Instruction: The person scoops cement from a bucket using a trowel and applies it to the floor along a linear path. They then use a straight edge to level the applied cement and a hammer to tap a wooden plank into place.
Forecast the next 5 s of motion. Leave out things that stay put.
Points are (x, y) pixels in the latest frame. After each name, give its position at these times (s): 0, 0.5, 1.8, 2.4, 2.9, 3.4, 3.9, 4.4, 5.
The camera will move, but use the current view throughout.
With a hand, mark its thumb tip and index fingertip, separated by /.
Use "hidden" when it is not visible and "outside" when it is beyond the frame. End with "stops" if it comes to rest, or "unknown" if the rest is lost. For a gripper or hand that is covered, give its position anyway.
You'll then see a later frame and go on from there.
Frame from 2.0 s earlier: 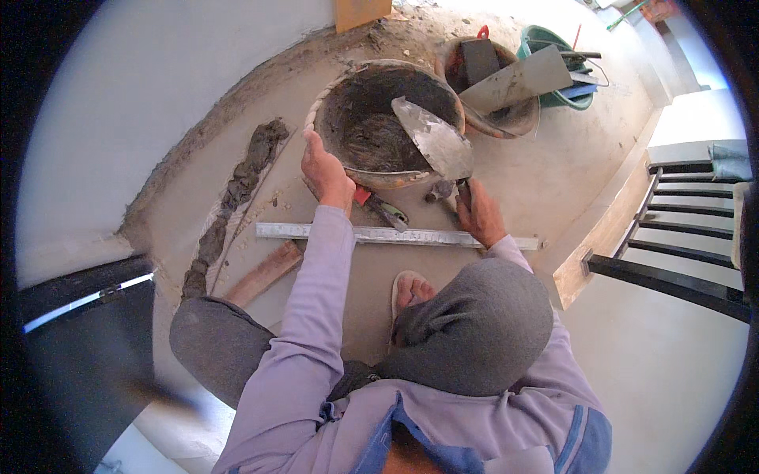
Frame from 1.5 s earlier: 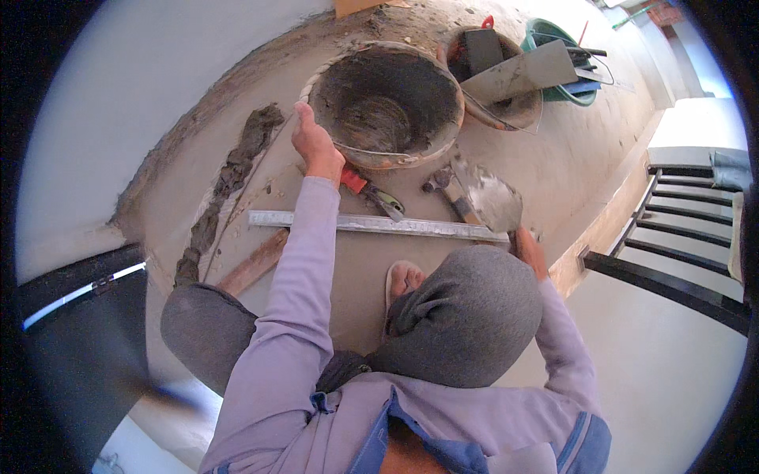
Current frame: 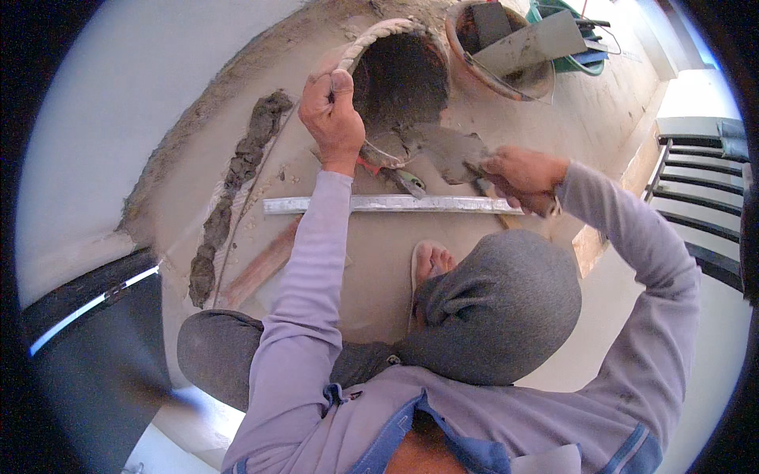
orange cement bucket: (394, 92) (388, 96) (376, 86) (386, 90) (393, 96) (395, 97) (366, 79) (369, 56) (375, 57)
steel trowel: (457, 155) (416, 121) (407, 100) (418, 96) (417, 107) (395, 122) (388, 112) (372, 78) (280, 118)
left hand: (346, 74)/(347, 78) (329, 69)/(330, 73) (312, 47)/(323, 60) (336, 50)/(342, 63) (358, 60)/(358, 70) (344, 69)/(339, 85) (270, 87)/(298, 71) (361, 109)/(354, 106) (406, 129)/(387, 123)
right hand: (479, 165)/(496, 186) (444, 163)/(450, 153) (446, 131)/(437, 107) (457, 135)/(451, 110) (433, 145)/(433, 142) (424, 141)/(431, 147) (450, 123)/(436, 132) (394, 61)/(399, 86) (287, 131)/(269, 122)

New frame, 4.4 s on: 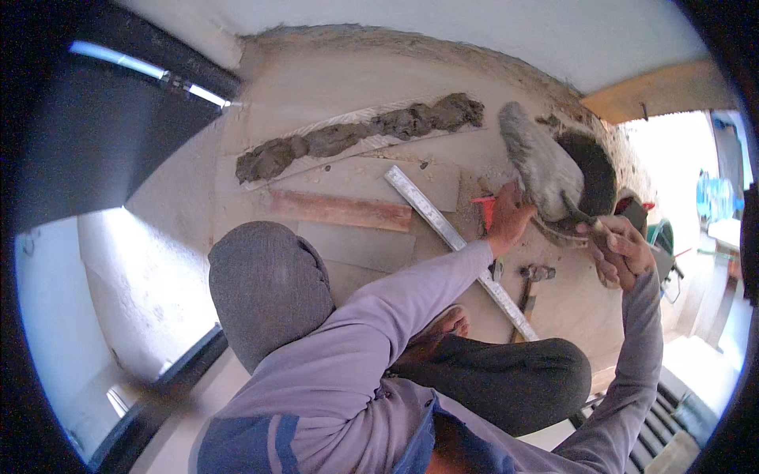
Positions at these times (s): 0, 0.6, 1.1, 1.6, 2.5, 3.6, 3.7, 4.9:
orange cement bucket: (581, 180) (583, 185) (583, 185) (583, 185) (561, 190) (617, 340) stops
steel trowel: (550, 178) (466, 122) (476, 132) (412, 138) (615, 357) stops
left hand: (537, 196)/(526, 182) (546, 240)/(527, 214) (545, 245)/(535, 215) (522, 244)/(520, 221) (497, 169)/(497, 162) (508, 228)/(501, 212) (486, 198)/(489, 183) (336, 219)/(339, 198)
right hand: (616, 233)/(591, 233) (485, 151)/(478, 127) (490, 187)/(488, 156) (460, 193)/(464, 179) (600, 283)/(591, 273) (578, 342)/(582, 334) (567, 327)/(573, 318) (521, 263)/(529, 244)

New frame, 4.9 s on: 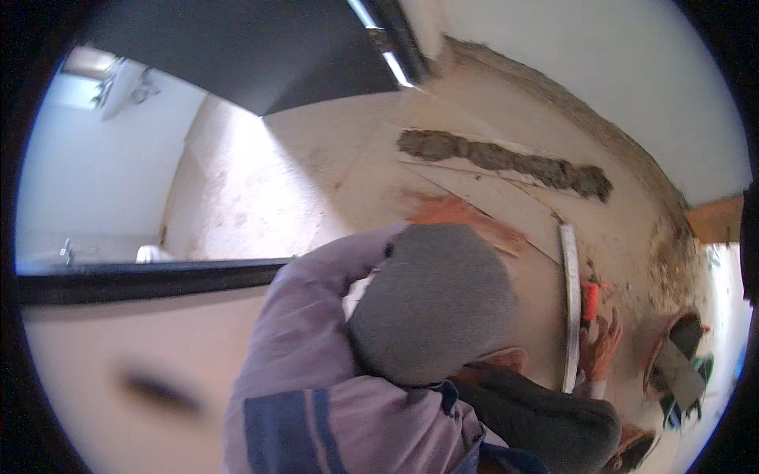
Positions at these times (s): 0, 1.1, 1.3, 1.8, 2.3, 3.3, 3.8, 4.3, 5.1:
long skirting tile with mortar: (508, 161) (508, 161) (508, 161) (530, 166) (538, 166) (563, 159) (577, 155) (573, 143) (570, 127)
left hand: (459, 224)/(469, 208) (386, 166)/(396, 166) (369, 164)/(373, 164) (371, 155)/(370, 152) (362, 145)/(367, 151) (401, 119)/(403, 133) (425, 86)/(426, 103) (450, 96)/(450, 96) (442, 84)/(443, 83)
right hand: (591, 332)/(605, 316) (632, 240)/(630, 233) (609, 226)/(611, 220) (609, 231)/(614, 221) (610, 233)/(610, 222) (619, 231)/(621, 225) (628, 226)/(625, 225) (626, 230)/(630, 229) (643, 219)/(639, 216)

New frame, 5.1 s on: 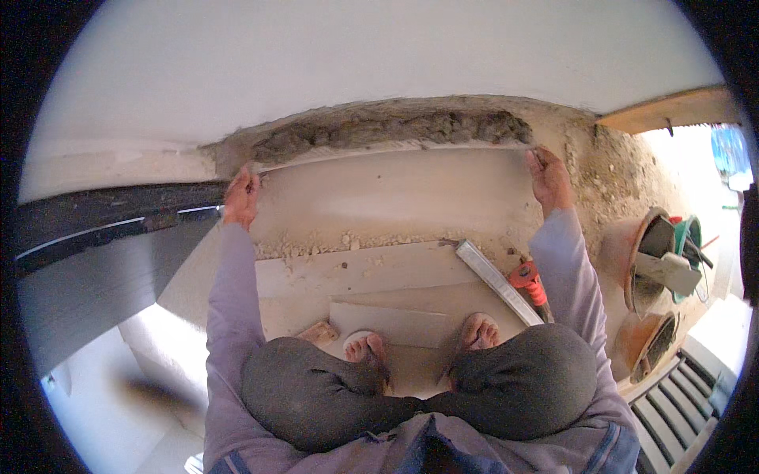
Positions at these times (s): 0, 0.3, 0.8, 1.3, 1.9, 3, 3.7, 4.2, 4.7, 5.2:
long skirting tile with mortar: (394, 133) (398, 119) (391, 118) (432, 122) (405, 118) (385, 120) (407, 111) (454, 113) (366, 114) (348, 119)
left hand: (248, 172)/(249, 167) (247, 159)/(246, 154) (249, 151)/(264, 149) (307, 132)/(275, 149) (330, 137)/(293, 138) (336, 121)/(308, 120) (294, 125)/(265, 140) (299, 128)/(277, 125) (321, 146)/(316, 123) (299, 155)/(315, 138)
right hand: (543, 148)/(537, 145) (543, 141)/(542, 136) (539, 137)/(538, 132) (542, 130)/(538, 126) (546, 125)/(542, 123) (497, 178)/(498, 154) (525, 159)/(526, 138) (533, 143)/(532, 133) (503, 317)/(498, 305) (411, 345)/(397, 331)

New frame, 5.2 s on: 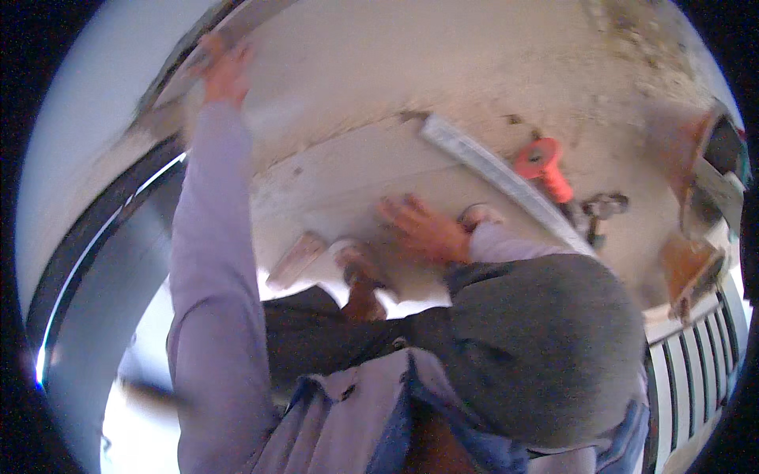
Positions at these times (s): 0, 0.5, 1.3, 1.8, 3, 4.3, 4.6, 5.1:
long skirting tile with mortar: (261, 14) outside outside outside outside outside (232, 24) (165, 108)
reddish wooden plank: (296, 260) (296, 268) (540, 201) (643, 58) (617, 37) (424, 94) (374, 99) (319, 83)
left hand: (237, 70)/(248, 46) (219, 56)/(226, 56) (207, 40)/(202, 65) (198, 54)/(199, 70) (203, 50)/(198, 66) (249, 47)/(216, 49) (259, 31)/(214, 57) (246, 6)/(212, 55)
right hand: (406, 245)/(388, 230) (315, 262)/(312, 254) (541, 309)/(541, 235) (595, 176)/(605, 131) (594, 145)/(614, 111) (497, 203)/(512, 155) (502, 182)/(508, 113) (520, 37)/outside

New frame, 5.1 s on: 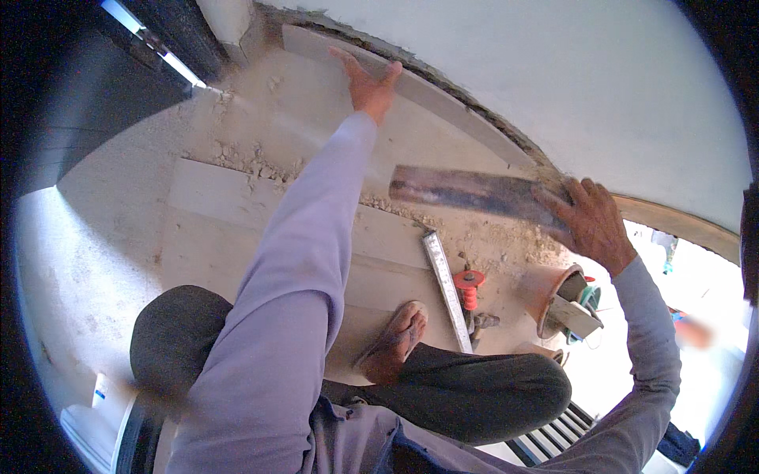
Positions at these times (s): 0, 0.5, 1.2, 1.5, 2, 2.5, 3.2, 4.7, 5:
long skirting tile with mortar: (421, 92) (397, 82) (413, 89) (412, 88) (473, 128) stops
reddish wooden plank: (486, 194) (502, 145) (502, 195) (526, 165) (432, 236) (393, 184) (397, 173) (391, 170) (413, 157)
wooden-handled hammer: (480, 328) (480, 328) (480, 328) (480, 328) (480, 328) (480, 328) (491, 343) (494, 316) (472, 319)
left hand: (401, 68)/(332, 53) (407, 69)/(341, 55) (405, 66)/(343, 54) (407, 68)/(344, 54) (403, 117)/(357, 95) (415, 191)/(404, 165) (411, 172)/(404, 146) (404, 177)/(404, 140) (412, 171)/(447, 148)
right hand: (549, 228)/(542, 184) (561, 189)/(556, 150) (566, 216)/(563, 177) (573, 199)/(579, 167) (441, 275)/(423, 273) (486, 308)/(491, 293) (485, 331)/(499, 326) (472, 314)/(481, 293) (445, 317)/(453, 296)

